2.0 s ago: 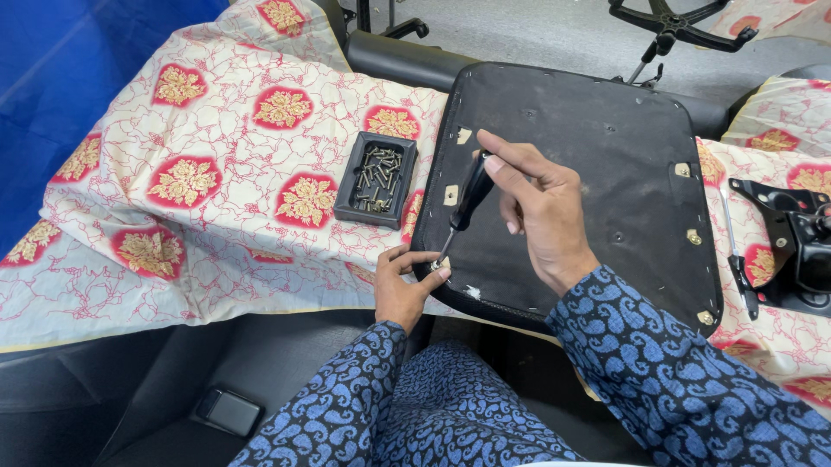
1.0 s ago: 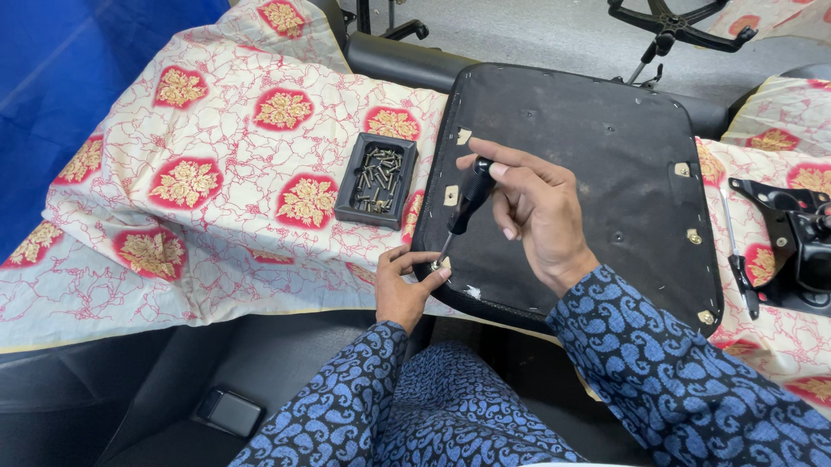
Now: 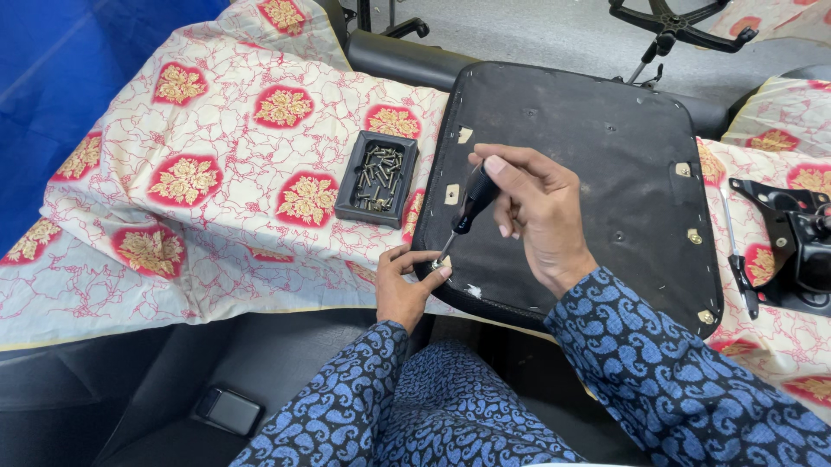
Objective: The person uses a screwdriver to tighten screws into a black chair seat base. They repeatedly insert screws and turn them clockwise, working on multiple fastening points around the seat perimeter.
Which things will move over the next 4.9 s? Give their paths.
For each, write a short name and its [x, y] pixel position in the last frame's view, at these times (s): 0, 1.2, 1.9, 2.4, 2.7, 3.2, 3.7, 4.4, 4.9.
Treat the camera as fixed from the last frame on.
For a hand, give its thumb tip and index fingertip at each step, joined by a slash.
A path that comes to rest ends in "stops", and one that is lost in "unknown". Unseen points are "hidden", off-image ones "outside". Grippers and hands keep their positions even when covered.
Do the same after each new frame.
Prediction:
right hand: [496, 167]/[482, 156] [483, 163]/[479, 149] [481, 159]/[472, 145] [482, 159]/[475, 145] [500, 161]/[480, 140] [493, 156]/[477, 140] [496, 158]/[479, 142] [478, 160]/[475, 150] [483, 155]/[474, 141]

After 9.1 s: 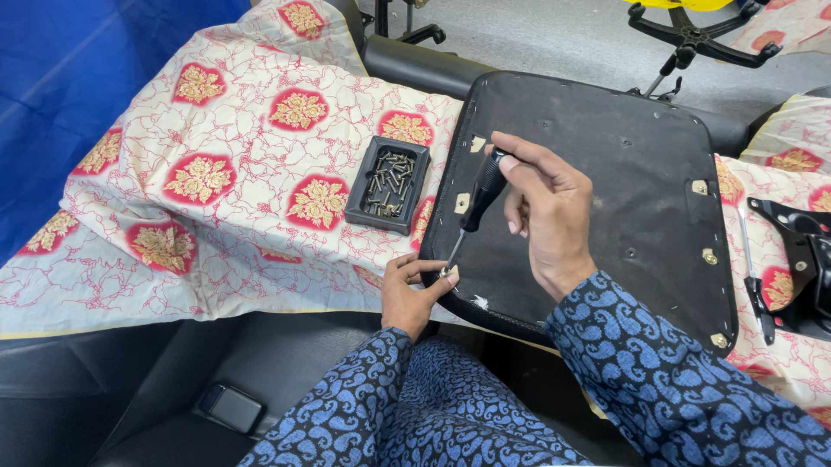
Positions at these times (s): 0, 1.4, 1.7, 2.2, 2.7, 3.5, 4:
black-handled screwdriver: [474, 215] [545, 233] [540, 221] stops
right hand: [508, 164]/[497, 142] [579, 207]/[598, 197] [440, 276]/[453, 266] [448, 278]/[448, 269] [443, 275]/[447, 267] [444, 276]/[442, 266] [447, 277]/[433, 266]

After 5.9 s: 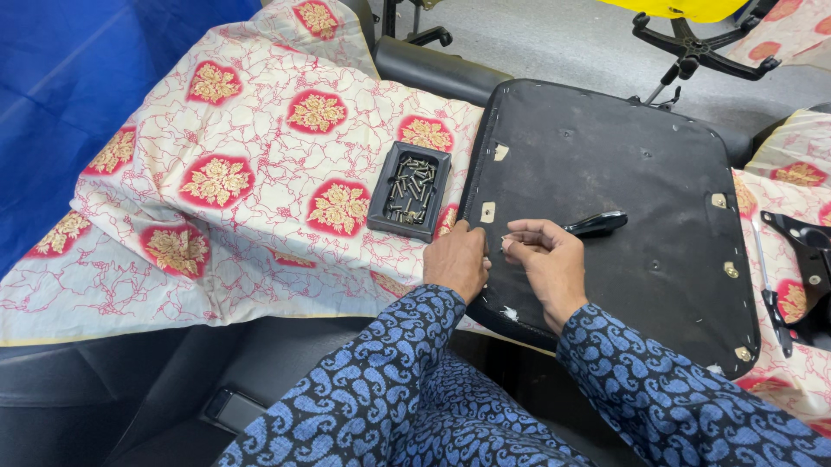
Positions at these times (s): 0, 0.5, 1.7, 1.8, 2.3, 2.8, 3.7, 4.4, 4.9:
black-handled screwdriver: [571, 230] [571, 230] [573, 238] [573, 240] [637, 228] [784, 204] outside outside outside
brass screw with washer: [506, 243] [468, 202] [420, 212] stops
left hand: [486, 265]/[481, 252] [433, 209]/[425, 208] [554, 250]/[553, 229] [551, 249]/[547, 237] [609, 242]/[598, 239] [697, 248]/[687, 212] [712, 257]/[728, 186] stops
right hand: [508, 244]/[508, 229] [474, 203]/[474, 192] [603, 252]/[606, 224] [602, 257]/[608, 233] [699, 207]/[698, 202] [793, 190]/outside outside [825, 131]/outside [827, 135]/outside

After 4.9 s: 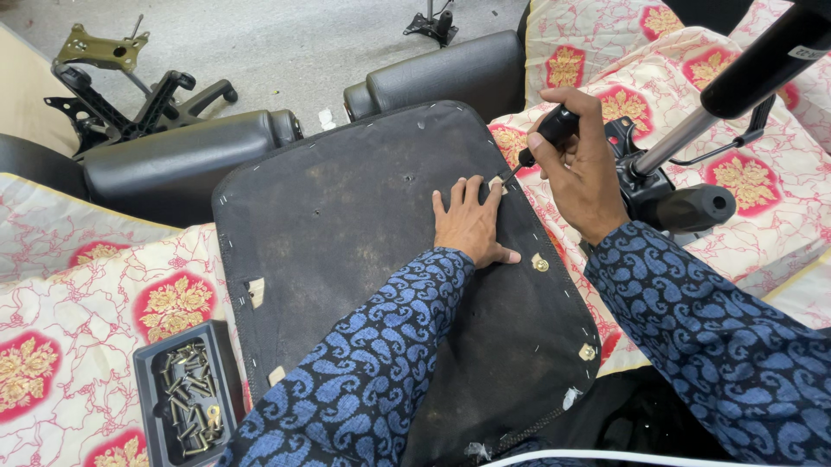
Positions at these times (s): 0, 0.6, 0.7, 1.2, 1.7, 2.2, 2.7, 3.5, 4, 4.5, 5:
black-handled screwdriver: [531, 153] [537, 153] [538, 152] [537, 136] [531, 138] [537, 140] [543, 141] [544, 134] [532, 134] [532, 128] [535, 121]
left hand: [518, 265]/[496, 179] [519, 264]/[497, 179] [519, 263]/[497, 179] [517, 264]/[496, 178] [518, 264]/[495, 178] [516, 266]/[493, 181] [518, 261]/[494, 180] [524, 260]/[492, 178] [520, 266]/[492, 182] [528, 246]/[494, 182] [529, 237]/[493, 175]
right hand: [531, 141]/[548, 95] [539, 134]/[563, 91] [540, 133]/[562, 89] [552, 93]/[555, 71] [563, 96]/[552, 66] [578, 86]/[572, 62] [592, 88]/[578, 64] [573, 87]/[573, 58] [565, 77]/[558, 53] [553, 67]/[555, 47] [563, 65]/[565, 39]

